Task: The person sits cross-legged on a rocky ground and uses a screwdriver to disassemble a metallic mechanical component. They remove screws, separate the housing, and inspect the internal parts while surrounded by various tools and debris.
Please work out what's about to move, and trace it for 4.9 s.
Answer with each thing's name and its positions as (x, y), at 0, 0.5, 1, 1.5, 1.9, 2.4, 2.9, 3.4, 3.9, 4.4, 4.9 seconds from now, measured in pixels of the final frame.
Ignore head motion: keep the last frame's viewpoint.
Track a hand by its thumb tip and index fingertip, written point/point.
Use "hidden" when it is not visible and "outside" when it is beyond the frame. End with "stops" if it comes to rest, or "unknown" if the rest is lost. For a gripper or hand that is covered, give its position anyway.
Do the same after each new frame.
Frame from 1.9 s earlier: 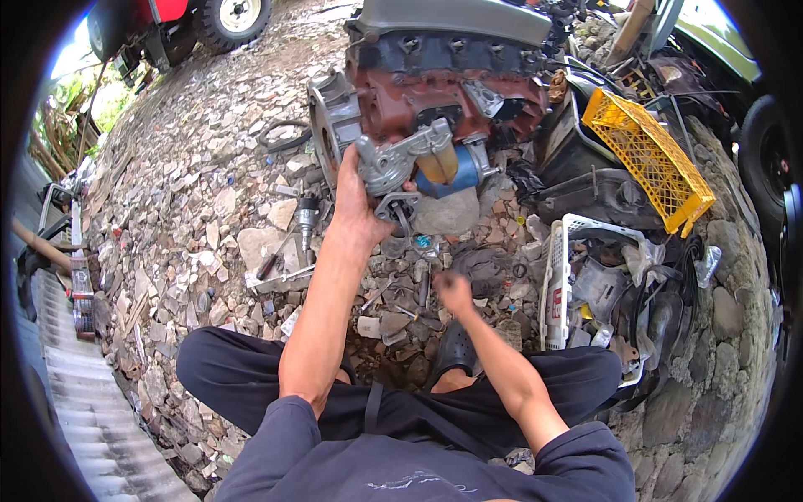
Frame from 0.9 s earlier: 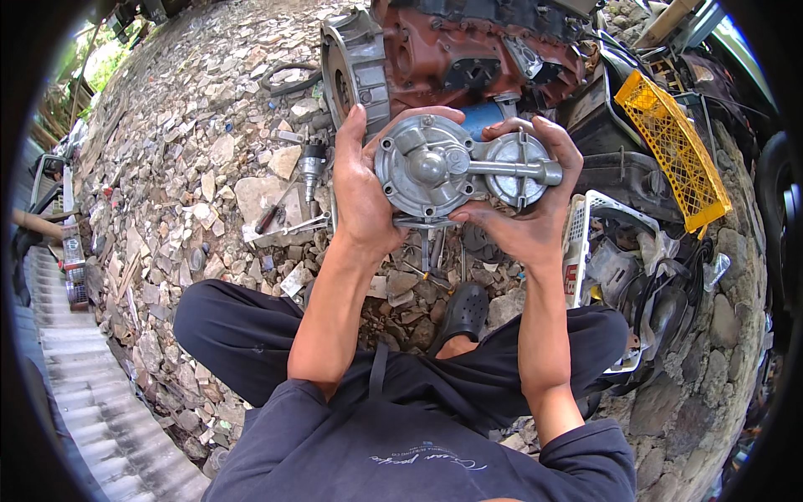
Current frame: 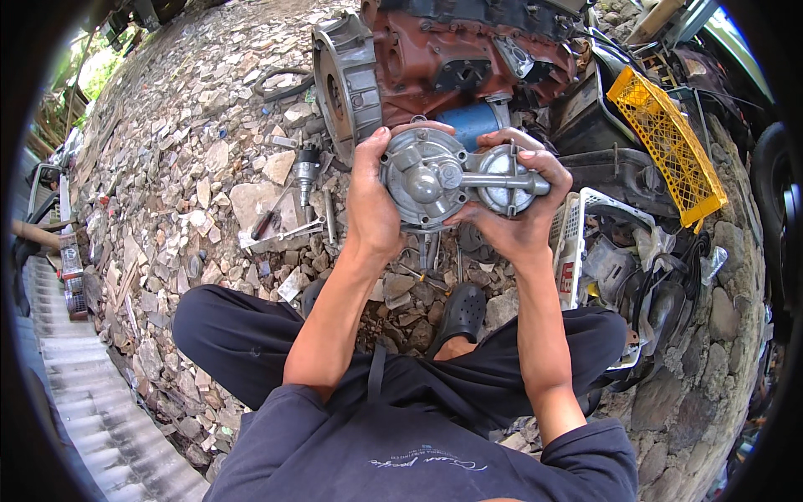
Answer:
silver metal fuel pump with amber bowl: (455, 179) (451, 178) (445, 188) (445, 191) (444, 189) (374, 241) (303, 262) (237, 237) (230, 217) (312, 187) (500, 204)
left hand: (377, 126)/(447, 131) (373, 133)/(436, 128) (333, 123)/(428, 133) (337, 134)/(430, 142) (344, 136)/(432, 145) (344, 216)/(371, 225) (275, 263)/(290, 256) (191, 265)/(222, 231) (167, 259)/(209, 210) (240, 191)/(293, 166) (430, 176)/(482, 157)
right hand: (441, 218)/(521, 154) (439, 218)/(512, 150) (438, 234)/(525, 131) (428, 245)/(524, 138) (425, 237)/(508, 159) (380, 238)/(396, 209) (315, 221)/(314, 219) (292, 233)/(293, 230) (296, 234)/(299, 229) (394, 160)/(395, 161) (596, 171)/(579, 146)

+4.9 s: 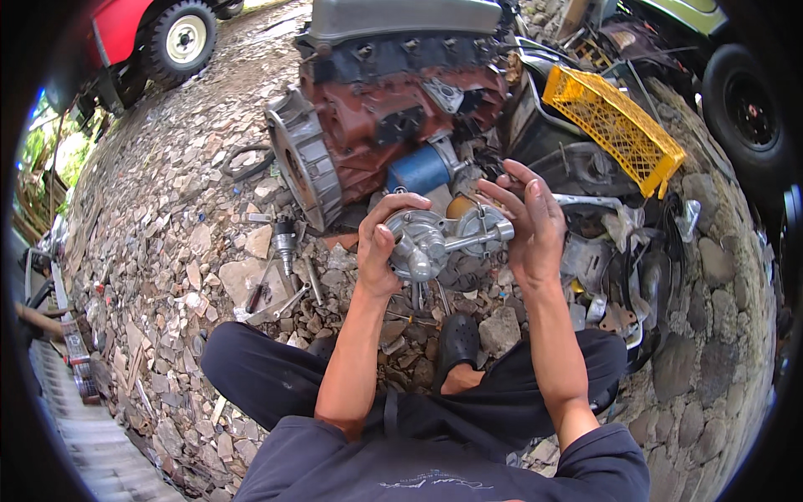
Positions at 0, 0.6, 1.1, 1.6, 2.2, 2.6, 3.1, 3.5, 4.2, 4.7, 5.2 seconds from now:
silver metal fuel pump with amber bowl: (443, 238) (445, 248) (426, 250) (405, 239) (406, 247) (411, 247) (418, 249) (408, 246) (408, 240) stops
small metal screw: hidden (473, 192) (456, 188) (456, 200) (414, 231) (418, 238) (428, 237) (428, 230) (413, 237) stops
left hand: (374, 232)/(423, 201) (368, 228)/(434, 205) (383, 212)/(411, 221) (358, 212)/(382, 215) (367, 215)/(386, 218) (381, 220)/(393, 224) (393, 231)/(398, 228) (367, 220)/(386, 221) (391, 234)/(387, 229) (390, 239)/(377, 230) (396, 245)/(381, 233)
right hand: (524, 183)/(508, 165) (486, 212)/(500, 184) (467, 192)/(462, 182) (464, 209)/(462, 195) (425, 238)/(421, 226) (426, 248)/(427, 231) (430, 252)/(437, 229) (436, 238)/(439, 224) (421, 243)/(424, 240) (422, 240)/(426, 238) (417, 245)/(421, 241)

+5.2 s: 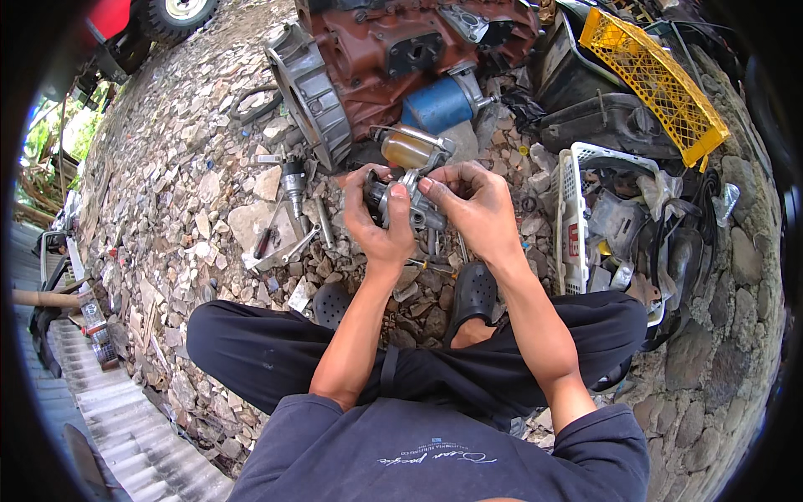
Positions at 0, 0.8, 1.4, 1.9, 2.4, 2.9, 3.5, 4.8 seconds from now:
silver metal fuel pump with amber bowl: (409, 179) (403, 179) (401, 187) (348, 194) (353, 180) (371, 169) (378, 172) (378, 176)
screwdriver with black and yellow handle: (425, 264) (425, 264) (425, 264) (425, 264) (445, 221) (457, 188) (449, 194) (446, 199)
left hand: (400, 186)/(384, 172) (413, 200)/(383, 178) (382, 184)/(373, 179) (305, 187)/(332, 179) (299, 169)/(324, 165) (320, 155)/(338, 149) (341, 151)/(346, 153) (360, 157)/(357, 160)
right hand: (427, 187)/(432, 183) (426, 184)/(428, 181) (423, 178)/(426, 175) (434, 272)/(440, 257) (452, 225)/(446, 216) (483, 214)/(486, 181) (480, 215)/(474, 186) (477, 216)/(472, 189)

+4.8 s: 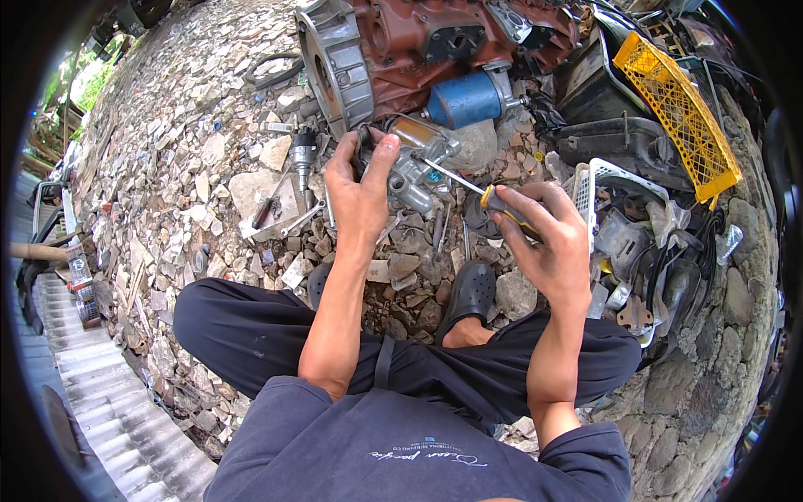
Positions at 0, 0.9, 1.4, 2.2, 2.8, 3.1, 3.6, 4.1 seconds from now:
screwdriver with black and yellow handle: (489, 197) (470, 212) (471, 202) (464, 209) (466, 210) (466, 205) stops
right hand: (504, 217)/(505, 189) (475, 229)/(490, 209) (469, 225)/(490, 211) (476, 220)/(483, 210) (468, 225)/(483, 209) (473, 229)/(485, 209) (469, 224)/(487, 209) (472, 220)/(485, 199)

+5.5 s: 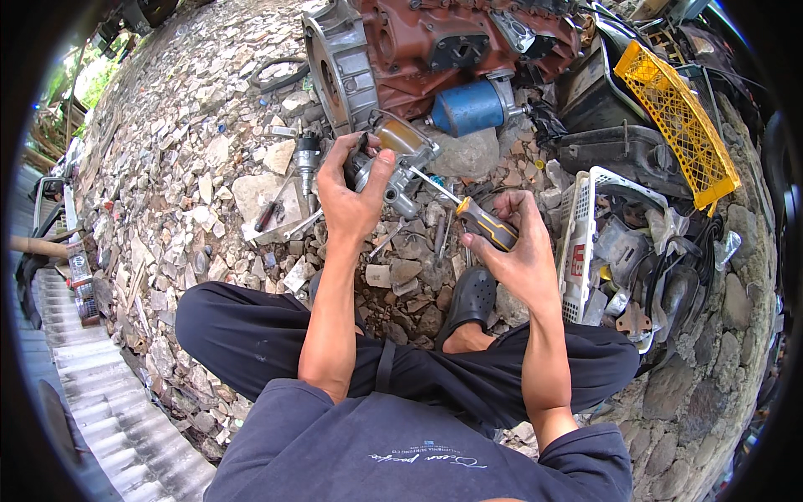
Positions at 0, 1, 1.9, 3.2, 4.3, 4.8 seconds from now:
screwdriver with black and yellow handle: (465, 207) (460, 217) (463, 209) (459, 208) (450, 215) (453, 217)
left hand: (389, 151)/(378, 144) (388, 158)/(375, 148) (382, 155)/(372, 147) (374, 157)/(369, 144) (372, 160)/(366, 144) (378, 162)/(373, 144)
right hand: (473, 229)/(493, 207) (463, 240)/(476, 223) (472, 224)/(479, 211) (461, 224)/(472, 203) (449, 232)/(457, 216) (451, 226)/(460, 209)

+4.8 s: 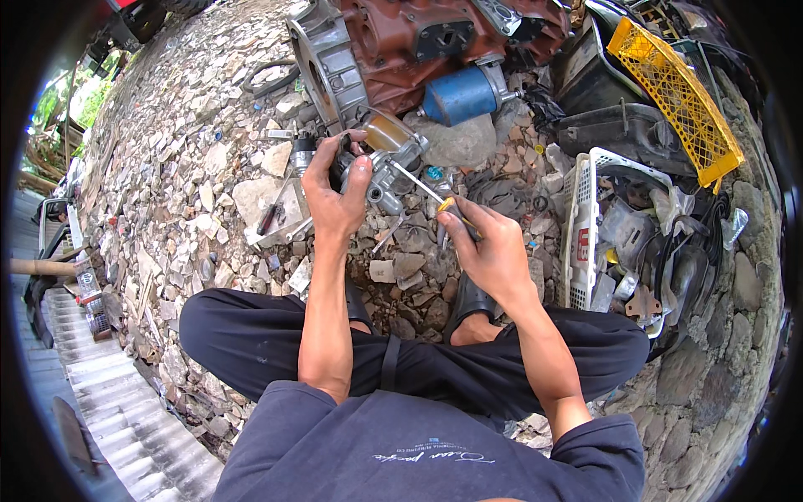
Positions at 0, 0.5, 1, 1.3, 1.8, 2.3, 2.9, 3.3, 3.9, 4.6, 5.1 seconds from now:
silver metal fuel pump with amber bowl: (381, 159) (380, 161) (371, 163) (329, 159) (293, 175) (250, 233) (256, 273) (253, 265) (285, 202) (431, 152) (409, 162)
screwdriver with black and yellow handle: (447, 207) (440, 211) (438, 202) (463, 183) (444, 249) (449, 235) hidden hidden hidden hidden hidden
small metal screw: hidden hidden hidden hidden hidden hidden hidden hidden (338, 158) (462, 165) (431, 171)
left hand: (366, 156)/(361, 139) (371, 161)/(362, 143) (342, 157)/(345, 147) (285, 156)/(306, 144) (258, 179)/(282, 164) (225, 248)/(239, 231) (235, 289)/(247, 277) (230, 284)/(244, 269) (250, 219)/(268, 201) (371, 145)/(404, 134) (343, 159)/(382, 142)
right hand: (446, 216)/(454, 198) (449, 207)/(431, 228) (449, 198)/(434, 218) (467, 189)/(464, 200) (440, 264)/(449, 255) (409, 241)/(415, 240) (302, 217)/(292, 216) (296, 219)/(294, 219) (341, 160)/(340, 158) (472, 176)/(470, 157) (445, 186)/(440, 167)

